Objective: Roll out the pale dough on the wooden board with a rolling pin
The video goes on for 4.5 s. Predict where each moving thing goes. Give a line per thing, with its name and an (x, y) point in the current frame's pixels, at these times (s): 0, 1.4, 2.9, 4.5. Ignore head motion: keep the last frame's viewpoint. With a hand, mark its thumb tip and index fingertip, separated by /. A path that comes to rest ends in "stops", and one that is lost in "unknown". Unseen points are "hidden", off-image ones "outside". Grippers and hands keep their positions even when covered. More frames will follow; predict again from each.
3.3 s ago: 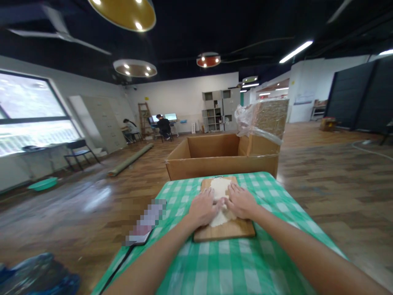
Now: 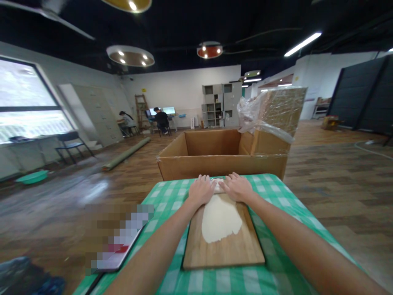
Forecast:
wooden rolling pin: (220, 190) (222, 211) (237, 213) (220, 197)
pale dough sheet: (221, 212) (221, 212) (220, 225) (221, 222)
left hand: (216, 185)/(214, 182) (216, 266)/(220, 236) (206, 246)/(201, 223) (218, 191)/(216, 187)
right hand: (220, 184)/(225, 180) (238, 230)/(241, 230) (243, 236)/(251, 248) (224, 189)/(226, 186)

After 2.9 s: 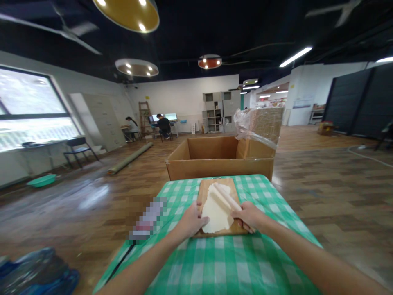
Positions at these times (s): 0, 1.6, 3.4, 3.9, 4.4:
wooden rolling pin: (228, 199) (218, 191) (218, 184) (218, 185) (217, 192)
left hand: (207, 221)/(203, 207) (216, 186)/(214, 184) (214, 174)/(215, 173) (216, 178)/(215, 176) (215, 187)/(213, 183)
right hand: (232, 214)/(237, 220) (220, 185)/(223, 183) unknown

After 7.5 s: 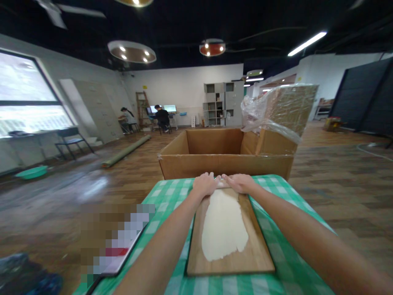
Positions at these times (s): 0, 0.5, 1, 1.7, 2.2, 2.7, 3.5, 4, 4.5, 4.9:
wooden rolling pin: (222, 185) (226, 198) (225, 208) (218, 199) (232, 190) (248, 180) (253, 188) (240, 183) (228, 178) (251, 179)
left hand: (218, 180)/(215, 178) (224, 197)/(215, 189) (226, 220)/(213, 199) (190, 190)/(191, 185) (209, 210)/(213, 207) (221, 227)/(224, 208) (221, 225)/(223, 213) (209, 214)/(211, 210) (208, 218)/(210, 222) (214, 215)/(215, 214)
right hand: (223, 177)/(228, 182) (232, 206)/(233, 194) (239, 234)/(237, 203) (239, 204)/(235, 194) (246, 202)/(248, 206) (244, 201)/(252, 210) (244, 201)/(244, 199) (232, 193)/(232, 194) (226, 201)/(230, 203) (247, 200)/(249, 202)

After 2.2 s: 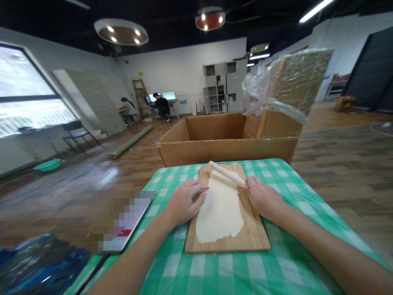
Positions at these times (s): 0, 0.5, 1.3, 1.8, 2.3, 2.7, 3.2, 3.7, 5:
wooden rolling pin: (230, 175) (246, 164) (250, 172) (237, 167) (224, 162) (248, 163) (254, 163) (248, 169) (219, 189)
pale dough sheet: (219, 207) (222, 205) (222, 206) (220, 206) (218, 203) (224, 206) (234, 204) (234, 204) (226, 204)
left hand: (205, 195)/(209, 192) (217, 211)/(221, 193) (217, 209)/(219, 197) (205, 199)/(208, 194) (204, 202)/(206, 206) (210, 199)/(211, 198) (211, 198)/(214, 194) (212, 202)/(207, 186) (212, 187)/(206, 174)
right hand: (244, 187)/(246, 190) (241, 185)/(250, 194) (241, 185)/(241, 184) (229, 178)/(229, 178) (222, 186)/(227, 187) (244, 184)/(246, 186) (254, 181)/(260, 188) (253, 192)/(258, 195) (225, 185)/(231, 181)

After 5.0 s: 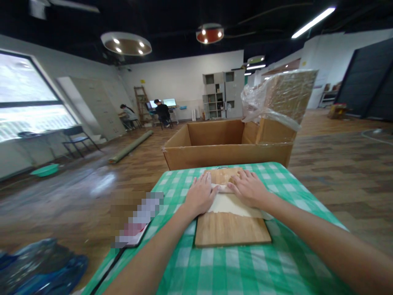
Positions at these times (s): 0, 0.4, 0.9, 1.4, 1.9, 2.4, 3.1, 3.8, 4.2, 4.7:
wooden rolling pin: (223, 188) (224, 179) (224, 186) (224, 189) (223, 184) (223, 190) (221, 183) (221, 182) (221, 191) (221, 186)
left hand: (218, 187)/(211, 176) (216, 174)/(219, 170) (220, 183)/(217, 177) (217, 193)/(214, 181) (219, 180)/(215, 176) (218, 200)/(213, 183) (216, 180)/(215, 177) (217, 178)/(216, 177) (220, 205)/(212, 185) (219, 183)/(212, 174)
right hand: (229, 184)/(234, 181) (230, 169)/(234, 170) (231, 183)/(233, 175) (229, 198)/(233, 182) (228, 181)/(231, 173) (230, 206)/(232, 185) (225, 180)/(227, 172) (225, 180)/(228, 169) (227, 221)/(229, 188) (223, 189)/(223, 176)

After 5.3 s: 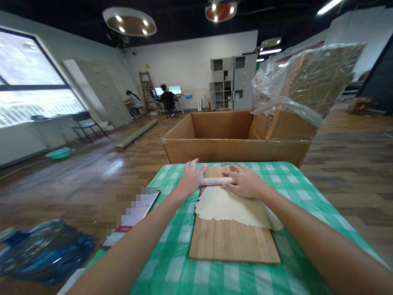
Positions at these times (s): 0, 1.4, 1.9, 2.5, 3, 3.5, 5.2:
wooden rolling pin: (221, 181) (226, 170) (226, 168) (224, 168) (218, 182) (220, 196) hidden
left hand: (203, 166)/(201, 162) (192, 205)/(184, 210) (204, 208)/(197, 186) (204, 203)/(200, 184) (191, 185)/(192, 178) (218, 200)/(210, 183) unknown
right hand: (223, 185)/(224, 172) (235, 175)/(237, 177) (234, 174)/(238, 176) (233, 175)/(238, 178) (232, 188)/(236, 191) (228, 197)/(225, 182) unknown

